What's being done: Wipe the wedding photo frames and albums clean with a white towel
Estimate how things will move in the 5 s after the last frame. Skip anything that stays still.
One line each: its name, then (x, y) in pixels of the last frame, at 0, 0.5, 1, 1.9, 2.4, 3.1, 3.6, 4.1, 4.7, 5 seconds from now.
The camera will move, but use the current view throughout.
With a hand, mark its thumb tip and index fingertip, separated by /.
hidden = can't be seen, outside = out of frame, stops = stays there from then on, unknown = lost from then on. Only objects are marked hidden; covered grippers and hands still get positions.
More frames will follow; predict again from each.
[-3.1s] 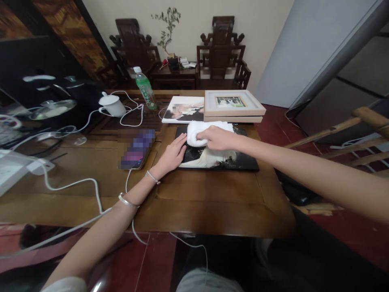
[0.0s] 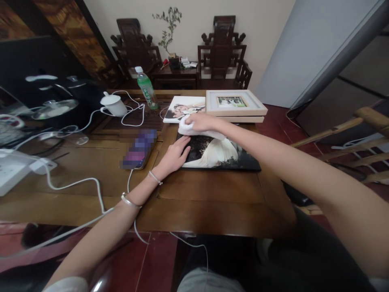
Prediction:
white towel: (196, 127) (239, 127) (247, 156) (237, 127) (244, 151) (241, 157) (234, 123) (232, 155) (222, 137) (221, 129)
right hand: (196, 128)/(188, 131) (244, 132)/(234, 131) (262, 173)/(253, 178) (246, 132)/(242, 131) (262, 165)/(256, 170) (256, 160)/(255, 163) (238, 124)/(236, 123) (247, 170)/(237, 176) (230, 143)/(224, 149) (225, 144)/(206, 142)

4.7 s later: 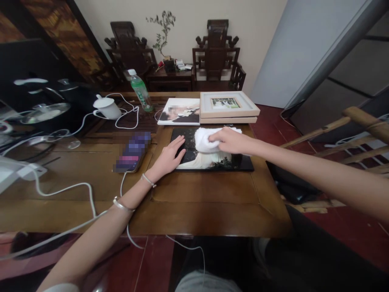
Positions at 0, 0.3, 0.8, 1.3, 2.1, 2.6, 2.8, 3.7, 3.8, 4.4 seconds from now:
white towel: (215, 138) (215, 130) (220, 165) (210, 127) (221, 166) (206, 127) (206, 127) (206, 135) (203, 128) (210, 156)
right hand: (224, 144)/(218, 149) (219, 145)/(201, 143) (230, 189)/(211, 191) (213, 138)/(199, 138) (231, 186)/(209, 190) (207, 135)/(195, 137) (206, 136)/(194, 136) (208, 146)/(195, 148) (204, 136)/(193, 138) (217, 172)/(199, 175)

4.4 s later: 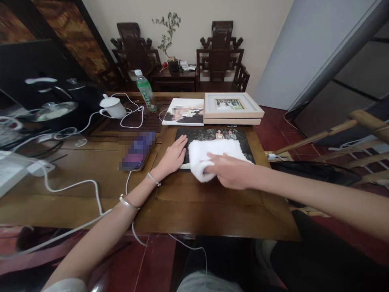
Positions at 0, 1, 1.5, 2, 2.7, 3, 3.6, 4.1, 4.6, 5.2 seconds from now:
white towel: (214, 157) (198, 149) (218, 146) (188, 125) (234, 129) (246, 152) (237, 145) (236, 130) (244, 173) (228, 130)
left hand: (185, 149)/(189, 139) (171, 137)/(180, 127) (189, 146)/(190, 138) stops
right hand: (221, 173)/(203, 175) (199, 164)/(184, 170) (227, 157)/(211, 161) (188, 128)/(181, 131) (236, 131)/(223, 129) (258, 164)/(242, 168) (251, 153)/(240, 159) (242, 135)/(232, 137) (265, 190)/(247, 196) (234, 135)/(225, 138)

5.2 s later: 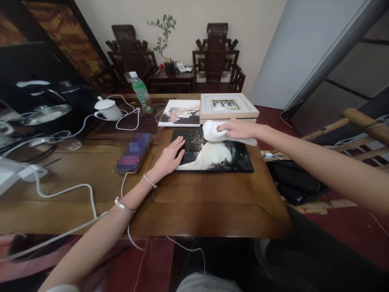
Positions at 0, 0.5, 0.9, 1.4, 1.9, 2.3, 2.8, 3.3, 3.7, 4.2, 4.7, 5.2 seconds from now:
white towel: (224, 131) (225, 151) (222, 160) (213, 127) (219, 169) (209, 143) (204, 128) (211, 168) (202, 134) (205, 134) (210, 160) (200, 135)
left hand: (185, 150)/(188, 141) (185, 150)/(187, 141) (185, 150)/(187, 141) (185, 149)/(186, 139) (183, 149)/(184, 139) (183, 149)/(184, 139) (182, 149)/(184, 139) (182, 149)/(184, 139) (182, 149)/(185, 139) (183, 149)/(185, 139) (182, 149)/(185, 139) (177, 141)/(182, 132)
right hand: (230, 135)/(222, 138) (235, 164)/(222, 169) (233, 173)/(219, 181) (216, 131)/(206, 133) (224, 187)/(208, 191) (214, 153)/(203, 158) (205, 134)/(196, 138) (216, 185)/(203, 191) (204, 141)/(195, 146) (205, 146)/(193, 148) (216, 176)/(203, 182) (197, 147)/(186, 149)

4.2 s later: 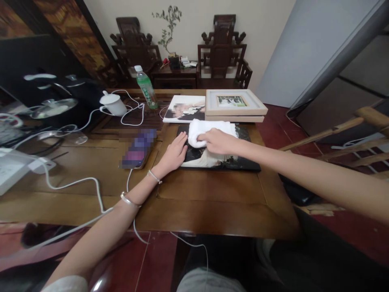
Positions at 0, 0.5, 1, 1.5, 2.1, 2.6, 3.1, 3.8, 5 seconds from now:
white towel: (210, 131) (216, 158) (205, 132) (210, 158) (204, 126) (198, 125) (242, 130) (241, 154) (238, 155)
left hand: (187, 146)/(189, 136) (187, 146)/(190, 136) (183, 137)/(187, 129) (186, 139)/(188, 130) (190, 147)/(192, 138) stops
right hand: (210, 143)/(198, 145) (221, 175)/(208, 180) (202, 144)/(191, 146) (220, 174)/(203, 181) (202, 128)/(196, 132) (198, 126)/(192, 130) (248, 136)/(240, 139) (258, 165)/(249, 172) (250, 168)/(239, 175)

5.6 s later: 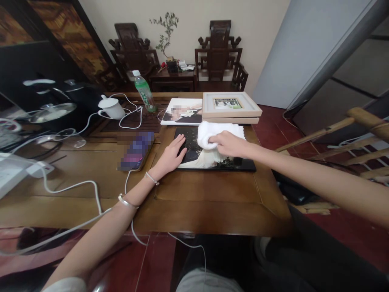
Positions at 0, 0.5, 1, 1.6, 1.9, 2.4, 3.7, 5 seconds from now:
white towel: (219, 133) (217, 160) (208, 124) (218, 163) (223, 137) (198, 146) (195, 128) (233, 137)
left hand: (187, 148)/(188, 138) (186, 148)/(188, 138) (186, 148)/(187, 139) (184, 147)/(187, 139) (184, 147)/(187, 139) (173, 137)/(178, 128) (187, 148)/(189, 140) (187, 148)/(189, 140)
right hand: (222, 146)/(211, 149) (226, 175)/(213, 181) (205, 134)/(195, 134) (229, 178)/(216, 185) (228, 148)/(218, 152) (199, 159)/(186, 164) (196, 130)/(188, 134) (244, 144)/(239, 147)

